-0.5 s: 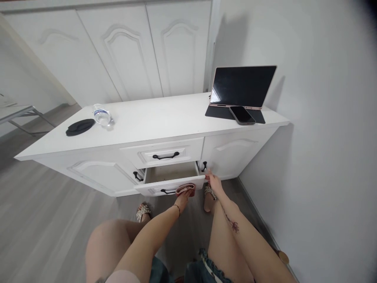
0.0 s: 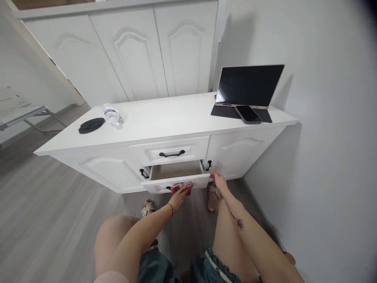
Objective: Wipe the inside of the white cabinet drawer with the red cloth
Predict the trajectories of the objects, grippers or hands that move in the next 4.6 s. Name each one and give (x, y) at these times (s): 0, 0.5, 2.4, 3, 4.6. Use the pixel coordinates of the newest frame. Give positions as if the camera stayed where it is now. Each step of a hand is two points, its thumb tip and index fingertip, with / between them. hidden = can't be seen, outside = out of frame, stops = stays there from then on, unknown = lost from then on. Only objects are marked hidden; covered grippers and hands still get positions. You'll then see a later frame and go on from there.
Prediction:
red patterned cloth: (183, 188) (182, 187) (181, 192) (196, 182) (136, 198)
left hand: (185, 201)/(193, 198) (181, 193)/(190, 190) (187, 190)/(184, 187) (198, 182)/(198, 176) (132, 200)/(129, 196)

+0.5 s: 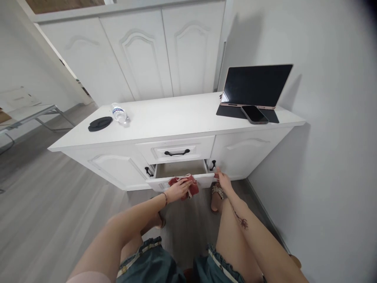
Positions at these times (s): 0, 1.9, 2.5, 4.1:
red patterned cloth: (186, 186) (184, 191) (199, 181) (142, 194)
left hand: (185, 191)/(193, 189) (191, 189)/(188, 186) (202, 181)/(202, 175) (138, 197)/(135, 192)

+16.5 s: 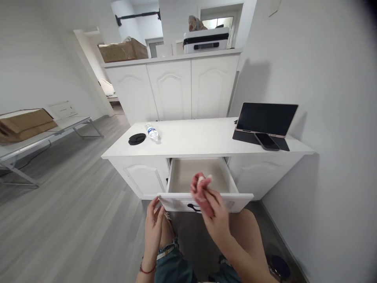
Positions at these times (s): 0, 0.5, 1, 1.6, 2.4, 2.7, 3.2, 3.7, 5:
red patterned cloth: (201, 193) (177, 198) (192, 197) (193, 195) (222, 200) (241, 199) (217, 199) (172, 203) (227, 211)
right hand: (200, 204)/(198, 190) (170, 208)/(164, 197) (186, 208)/(179, 197) (190, 207)/(184, 193) (204, 203)/(199, 191) (223, 196)/(216, 180) (208, 216)/(202, 218) (204, 218)/(206, 212) (255, 220)/(248, 219)

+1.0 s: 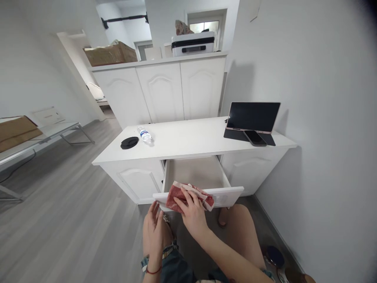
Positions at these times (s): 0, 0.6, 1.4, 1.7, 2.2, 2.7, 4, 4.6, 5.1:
red patterned cloth: (187, 197) (188, 195) (216, 198) (234, 195) (212, 197) (168, 204) (222, 208) (214, 196) (170, 195)
left hand: (161, 210)/(155, 202) (175, 210)/(183, 191) (211, 203)/(220, 190) (229, 201)/(241, 192) (209, 209)/(217, 201) (166, 218)/(172, 203) (222, 203)/(222, 202) (205, 197)/(213, 193) (163, 202)/(169, 193)
right hand: (182, 208)/(175, 198) (185, 207)/(179, 194) (199, 202)/(194, 190) (217, 193)/(209, 178) (204, 214)/(198, 217) (200, 216)/(202, 210) (247, 213)/(240, 213) (250, 213)/(244, 214) (211, 207)/(209, 211)

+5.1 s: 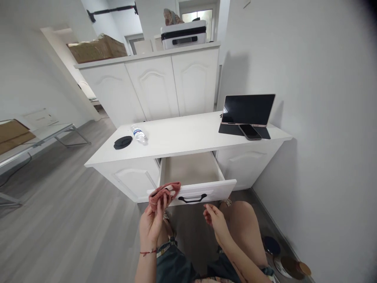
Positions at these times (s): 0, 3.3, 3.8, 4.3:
red patterned cloth: (164, 194) hidden (157, 243) (152, 246)

